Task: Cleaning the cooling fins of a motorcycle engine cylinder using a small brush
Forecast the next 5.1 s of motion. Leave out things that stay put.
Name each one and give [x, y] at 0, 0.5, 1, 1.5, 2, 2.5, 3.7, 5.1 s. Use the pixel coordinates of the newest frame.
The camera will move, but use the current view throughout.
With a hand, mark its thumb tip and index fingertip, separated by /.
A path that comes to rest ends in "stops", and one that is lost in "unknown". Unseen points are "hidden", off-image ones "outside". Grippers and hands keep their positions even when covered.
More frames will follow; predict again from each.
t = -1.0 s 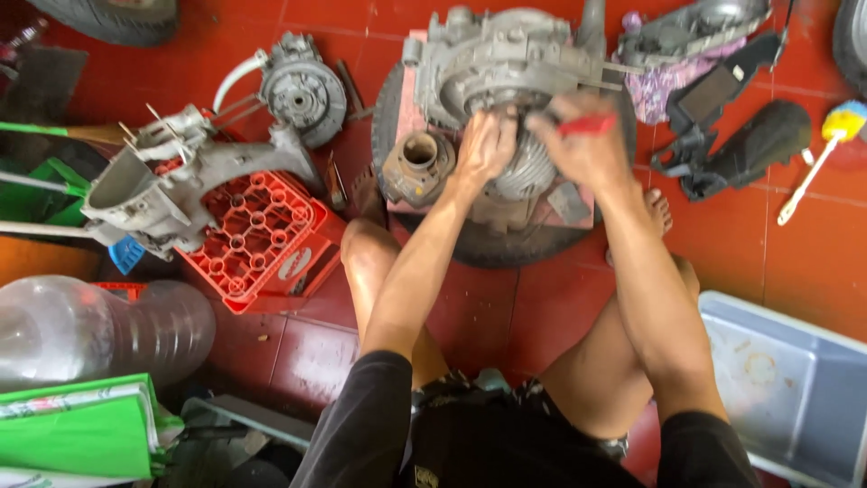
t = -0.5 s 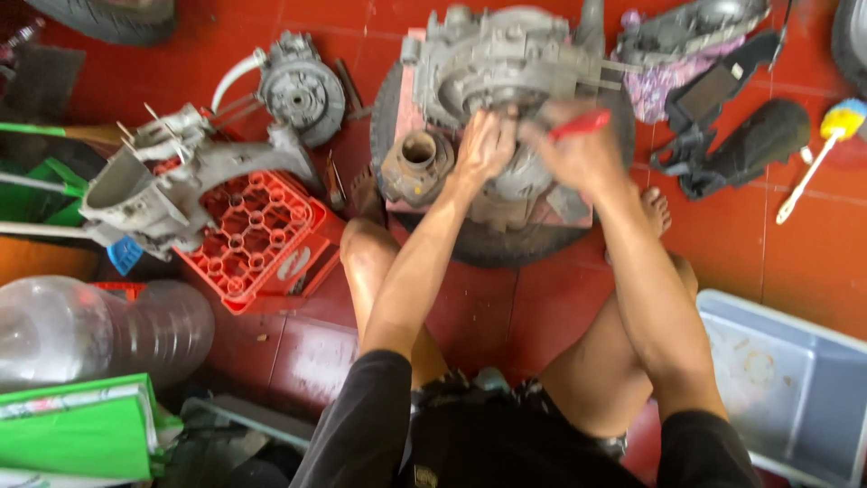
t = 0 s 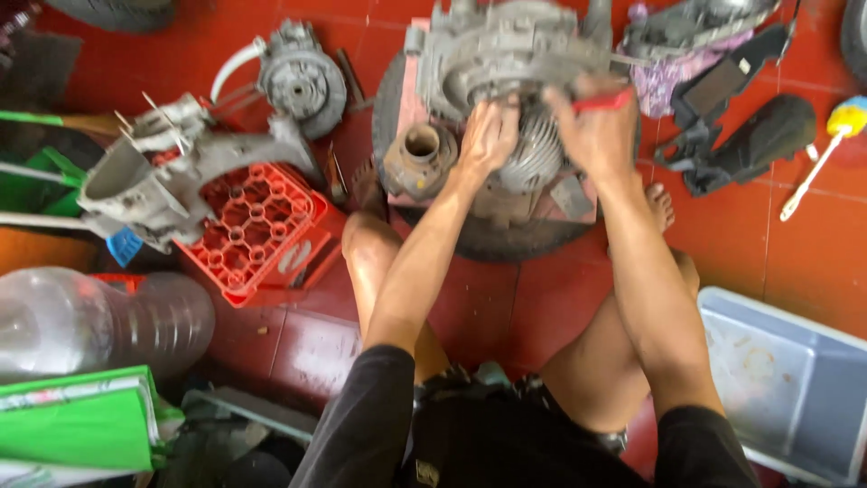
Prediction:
small red-handled brush: [588, 104] [596, 108] [575, 152] [573, 159] [555, 172] [555, 169] [564, 157] [559, 157]
finned silver cylinder head: [528, 153] [521, 144] [511, 144] stops
left hand: [511, 103]/[511, 100] [509, 93]/[510, 111] [524, 106]/[513, 114] [508, 94]/[502, 101] [503, 98]/[501, 124] [506, 110]/[496, 141] [510, 100]/[500, 133] [513, 101]/[502, 136]
right hand: [544, 95]/[566, 106] [548, 104]/[568, 112] [522, 162]/[533, 150] [526, 156]/[530, 145] [522, 164]/[529, 154] [526, 171]/[531, 162] [532, 154]/[542, 147] [532, 155]/[550, 147]

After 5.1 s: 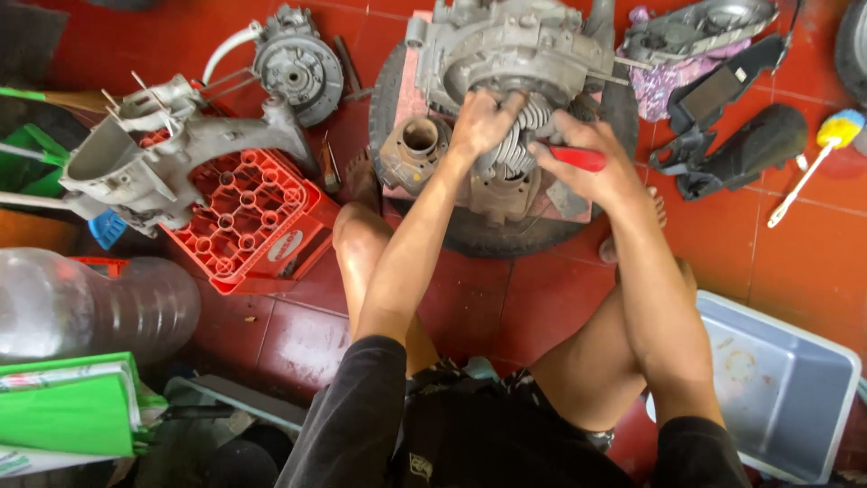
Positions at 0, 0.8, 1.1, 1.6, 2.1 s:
small red-handled brush: [566, 155] [592, 139] [598, 138] [609, 127] [604, 134]
left hand: [522, 95]/[508, 131] [521, 96]/[514, 124] [526, 95]/[519, 115] [528, 95]/[518, 129] [530, 98]/[524, 125]
right hand: [539, 151]/[558, 144] [556, 136]/[567, 128] [559, 141]/[580, 139] [568, 122]/[578, 116] [562, 133]/[570, 133]

